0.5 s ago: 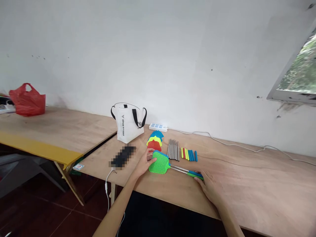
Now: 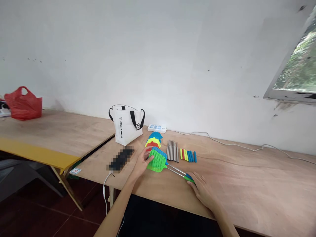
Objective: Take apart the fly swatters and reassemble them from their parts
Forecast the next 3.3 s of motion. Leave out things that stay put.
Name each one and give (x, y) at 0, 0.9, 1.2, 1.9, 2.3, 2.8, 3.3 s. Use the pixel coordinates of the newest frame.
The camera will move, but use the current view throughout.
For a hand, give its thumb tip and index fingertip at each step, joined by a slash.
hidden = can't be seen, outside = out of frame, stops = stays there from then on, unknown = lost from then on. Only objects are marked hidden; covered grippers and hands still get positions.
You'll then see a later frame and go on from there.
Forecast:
green fly swatter: (170, 169) (218, 162) (214, 166) (222, 166) (219, 165) (220, 163) (223, 168)
blue fly swatter: (173, 167) (222, 165) (223, 165) (224, 166) (223, 165) (223, 165) (225, 169)
left hand: (155, 156)/(154, 148) (157, 166)/(160, 164) (158, 166)/(160, 165) (157, 165)/(160, 164) (157, 166)/(160, 164) (157, 166)/(160, 164) (157, 166)/(159, 162)
right hand: (190, 182)/(185, 175) (226, 179)/(227, 175) (225, 178)/(226, 177) (228, 179)/(230, 177) (228, 181)/(226, 173) (230, 179)/(227, 173) (195, 178)/(189, 169)

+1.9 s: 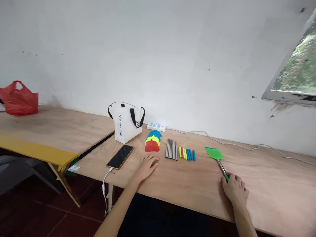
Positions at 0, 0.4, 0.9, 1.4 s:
right hand: (225, 177)/(227, 175) (226, 179)/(224, 171) (228, 177)/(225, 171) (193, 176)/(187, 167)

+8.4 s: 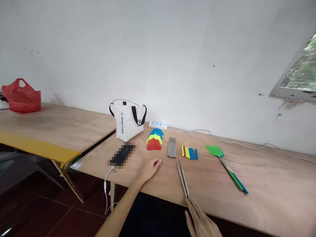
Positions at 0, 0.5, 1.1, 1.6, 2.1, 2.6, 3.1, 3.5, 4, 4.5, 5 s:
metal rod: (182, 179) (180, 178) (170, 169) (169, 168) (167, 167) (167, 167) (167, 167) (164, 182) (163, 172) (167, 171) (170, 177)
metal rod: (184, 178) (180, 176) (171, 167) (172, 167) (167, 159) (167, 159) (167, 159) (165, 167) (163, 169) (168, 169) (173, 172)
yellow handle grip: (183, 151) (183, 151) (182, 148) (191, 171) (189, 167) (189, 166) (189, 167) (190, 171) (190, 171) (188, 166) (189, 166)
red handle grip: (185, 151) (185, 151) (184, 148) (194, 169) (192, 165) (192, 165) (192, 165) (193, 171) (193, 171) (192, 168) (191, 166)
left hand: (161, 159)/(160, 167) (165, 163)/(163, 166) (167, 168)/(167, 168) (167, 166)/(168, 166) (133, 149)/(124, 144) (131, 149)/(124, 143) (130, 151)/(124, 145) (130, 150)/(124, 144) (130, 150)/(125, 144) (131, 150)/(125, 144) (172, 179)/(172, 173)
right hand: (188, 212)/(181, 198) (193, 191)/(187, 188) (183, 155)/(179, 153) (196, 183)/(192, 172) (186, 177)/(183, 166) (186, 177)/(183, 168) (186, 177)/(183, 170) (174, 185)/(173, 171) (173, 175)/(168, 170) (186, 173)/(183, 166) (189, 175)/(184, 168)

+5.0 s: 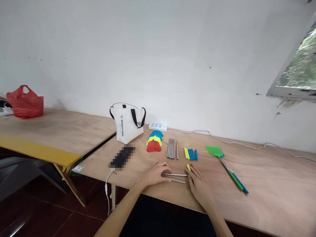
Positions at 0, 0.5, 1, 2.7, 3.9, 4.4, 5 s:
metal rod: (171, 180) (170, 174) (168, 176) (169, 173) stops
yellow handle grip: (189, 168) (197, 169) (199, 174) stops
red handle grip: (192, 168) (199, 168) (201, 175) stops
red swatter head: (154, 147) (154, 147) (154, 147) hidden (155, 142) (142, 161) (143, 162)
yellow swatter head: hidden hidden hidden (159, 143) (156, 149) (150, 159) (147, 155)
left hand: (172, 182)/(172, 175) (171, 175)/(167, 172) (162, 176)/(162, 169) unknown
right hand: (189, 177)/(184, 171) (197, 175)/(193, 171) (182, 181)/(177, 174) (187, 179)/(179, 174) stops

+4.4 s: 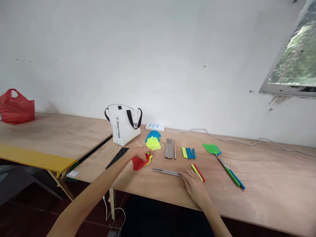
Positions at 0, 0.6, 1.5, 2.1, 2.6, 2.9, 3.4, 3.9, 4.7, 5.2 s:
yellow handle grip: (197, 172) (197, 172) (195, 171) (186, 170) (185, 173) (178, 179) stops
red handle grip: (199, 172) (199, 172) (199, 172) (199, 172) (199, 172) (199, 172) (195, 170) (187, 171) stops
left hand: (145, 161)/(149, 156) (174, 176)/(173, 175) (174, 177)/(172, 175) (171, 170)/(168, 172) (172, 171)/(170, 173) (176, 177)/(173, 177) (176, 176)/(171, 174) (171, 172)/(171, 173) stops
right hand: (185, 177)/(178, 174) (184, 177)/(177, 174) (195, 172)/(192, 166) (195, 171)/(193, 172) (194, 172)/(191, 173) (186, 176)/(184, 178) (198, 173)/(197, 168) (193, 174)/(189, 171) stops

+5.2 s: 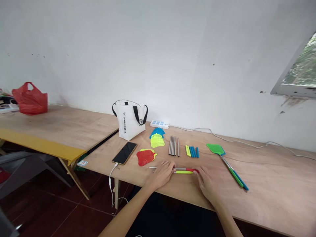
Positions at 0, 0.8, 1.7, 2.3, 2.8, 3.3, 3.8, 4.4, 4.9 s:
metal rod: (167, 171) (168, 171) (170, 168) (170, 170) (170, 170) (171, 169) stops
metal rod: (171, 168) (168, 168) (170, 167) (170, 168) (170, 168) (171, 167) (174, 166) (176, 166) (179, 161)
red handle grip: (191, 170) (182, 171) (183, 170) (184, 169) (184, 169) (186, 172) (187, 171) hidden hidden
red swatter head: (145, 157) (145, 157) (145, 157) (148, 156) (146, 153) (144, 151) (150, 145) (153, 146) (155, 150)
yellow swatter head: (149, 151) (149, 151) (149, 151) (152, 151) (150, 156) (147, 163) stops
left hand: (175, 170)/(175, 170) (176, 171)/(177, 172) (175, 171)/(176, 171) (152, 159)/(151, 151) unknown
right hand: (196, 173)/(192, 171) (186, 173)/(183, 172) (186, 174)/(181, 170) (188, 173)/(182, 168) (185, 174)/(182, 169) (185, 173)/(184, 174) (188, 172)/(186, 173) (190, 172)/(183, 166) (191, 170)/(187, 167)

